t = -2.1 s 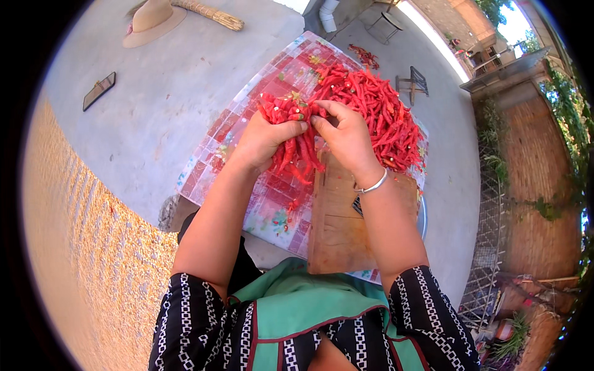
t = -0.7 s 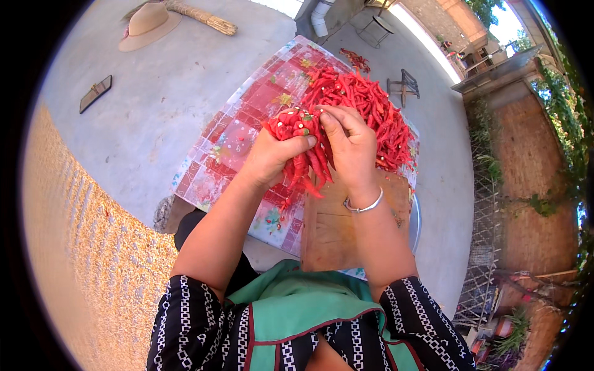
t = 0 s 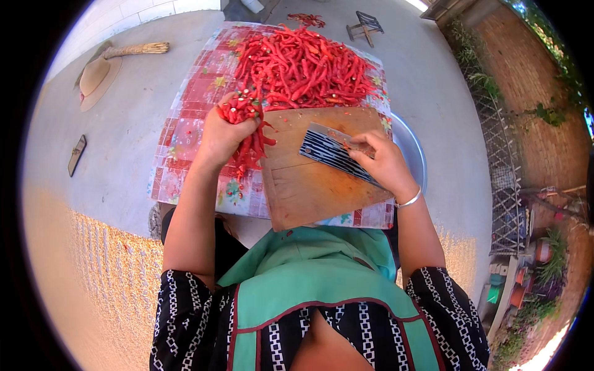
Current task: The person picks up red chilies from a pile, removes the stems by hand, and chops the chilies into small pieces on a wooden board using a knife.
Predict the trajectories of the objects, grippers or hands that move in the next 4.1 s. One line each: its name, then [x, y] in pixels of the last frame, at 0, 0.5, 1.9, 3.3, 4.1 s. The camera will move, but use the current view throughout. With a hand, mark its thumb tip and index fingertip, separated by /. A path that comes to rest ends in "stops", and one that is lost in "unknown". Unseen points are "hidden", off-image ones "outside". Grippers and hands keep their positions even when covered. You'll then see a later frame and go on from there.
bunch of red chilies: [245, 128] [308, 134] [333, 158] [336, 157] [337, 153]
cleaver with striped blade: [340, 155] [348, 114] stops
left hand: [256, 119]/[254, 105] [316, 146]/[314, 124] [342, 166]/[339, 159] stops
right hand: [355, 155]/[356, 138] [371, 135]/[369, 123] [341, 141]/[338, 138] [349, 145]/[343, 142] [348, 145]/[341, 135]

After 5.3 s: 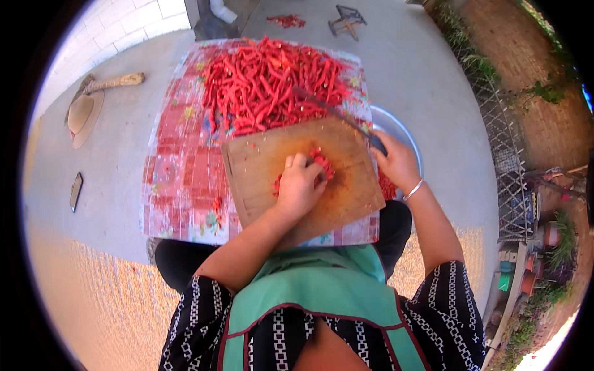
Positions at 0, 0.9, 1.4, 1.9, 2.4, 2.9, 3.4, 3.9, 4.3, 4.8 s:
bunch of red chilies: [314, 171] [317, 172] [316, 172] [319, 170] [328, 189] stops
cleaver with striped blade: [336, 115] [309, 140] [304, 134] [311, 137] [332, 150] [339, 167] [332, 161] [319, 157] stops
wooden cutting board: [303, 178] [303, 178] [303, 178] [303, 178] [314, 192] [308, 193] stops
left hand: [322, 182]/[320, 177] [321, 181]/[317, 174] [320, 180]/[317, 173] [321, 181]/[318, 173] [330, 198]/[327, 192] [332, 194]/[329, 188] stops
right hand: [371, 150]/[372, 134] [353, 164]/[353, 158] [344, 150]/[344, 143] [349, 161]/[349, 156] [365, 178]/[367, 173] [376, 198]/[379, 193] [373, 195]/[375, 187] [348, 190]/[353, 185] stops

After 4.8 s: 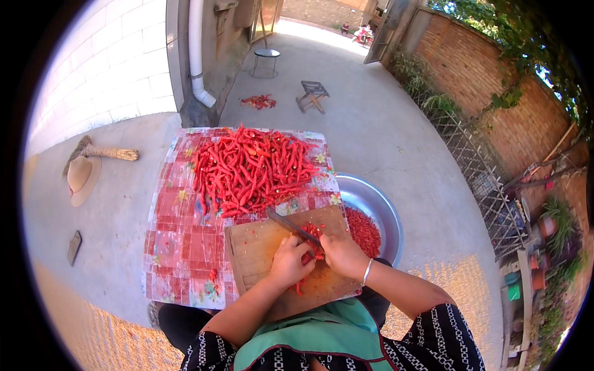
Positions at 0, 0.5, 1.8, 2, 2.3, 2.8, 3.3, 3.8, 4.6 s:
cleaver with striped blade: [295, 227] [295, 228] [294, 229] [294, 230] [293, 230] [292, 230] [295, 229] [300, 223] [307, 223]

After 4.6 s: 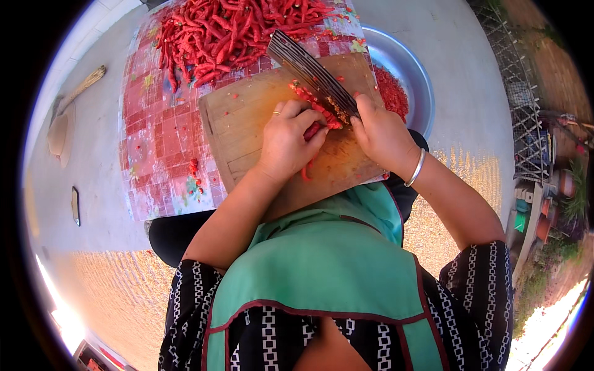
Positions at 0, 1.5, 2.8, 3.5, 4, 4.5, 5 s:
cleaver with striped blade: [316, 76] [305, 88] stops
right hand: [354, 116]/[357, 104] [344, 123]/[346, 103] [348, 129]/[351, 120] [348, 129]/[352, 121] [345, 127]/[348, 117] stops

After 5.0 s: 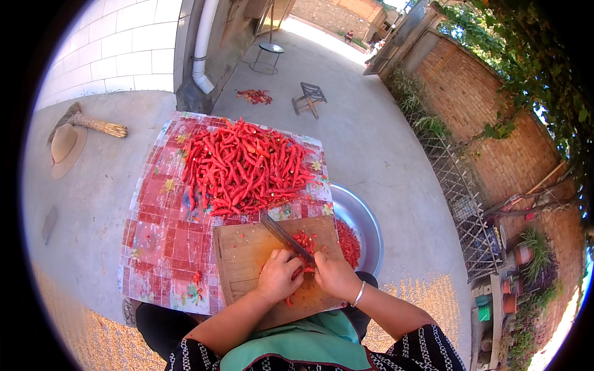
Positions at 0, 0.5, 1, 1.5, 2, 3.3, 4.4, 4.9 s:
cleaver with striped blade: [289, 238] [289, 239] [289, 239] [289, 239] [290, 239] [293, 232] [305, 258] [282, 240]
right hand: [316, 269]/[319, 261] [317, 270]/[319, 263] [316, 270]/[319, 262] [316, 270]/[319, 262] [316, 269]/[319, 262] [321, 261]/[323, 252] [340, 285]/[340, 276] [313, 266]/[313, 261]

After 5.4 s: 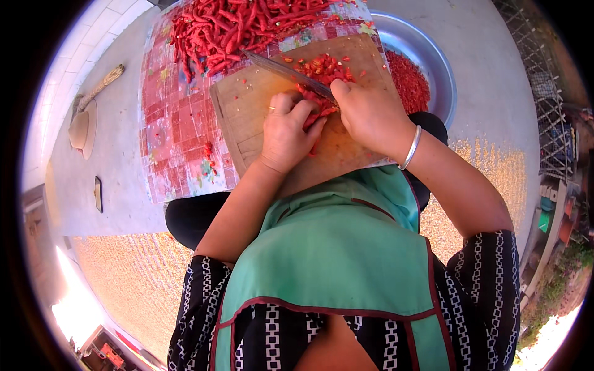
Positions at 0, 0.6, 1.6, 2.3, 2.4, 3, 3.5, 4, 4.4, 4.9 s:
bunch of red chilies: [316, 111] [319, 120] [318, 121] [313, 115] [313, 113] [312, 116] [313, 123] [315, 121] [314, 122] [314, 126]
cleaver with striped blade: [295, 75] [290, 85] [294, 85] [293, 83] [293, 83] [298, 87] [277, 91] [285, 91] [300, 103] [281, 98]
left hand: [321, 120]/[314, 109] [322, 121]/[318, 112] [320, 124]/[319, 112] [313, 127]/[311, 113] [314, 127]/[312, 114] [312, 129]/[309, 122] [315, 131]/[311, 123] [317, 130]/[312, 122] [315, 132]/[311, 124] [314, 135]/[312, 125]
right hand: [347, 103]/[346, 97] [352, 112]/[348, 101] [354, 121]/[353, 113] [350, 114]/[351, 106] [359, 121]/[360, 113] [364, 129]/[363, 115] [342, 118]/[342, 109] [348, 125]/[348, 116] [360, 133]/[360, 123] [342, 130]/[343, 120]

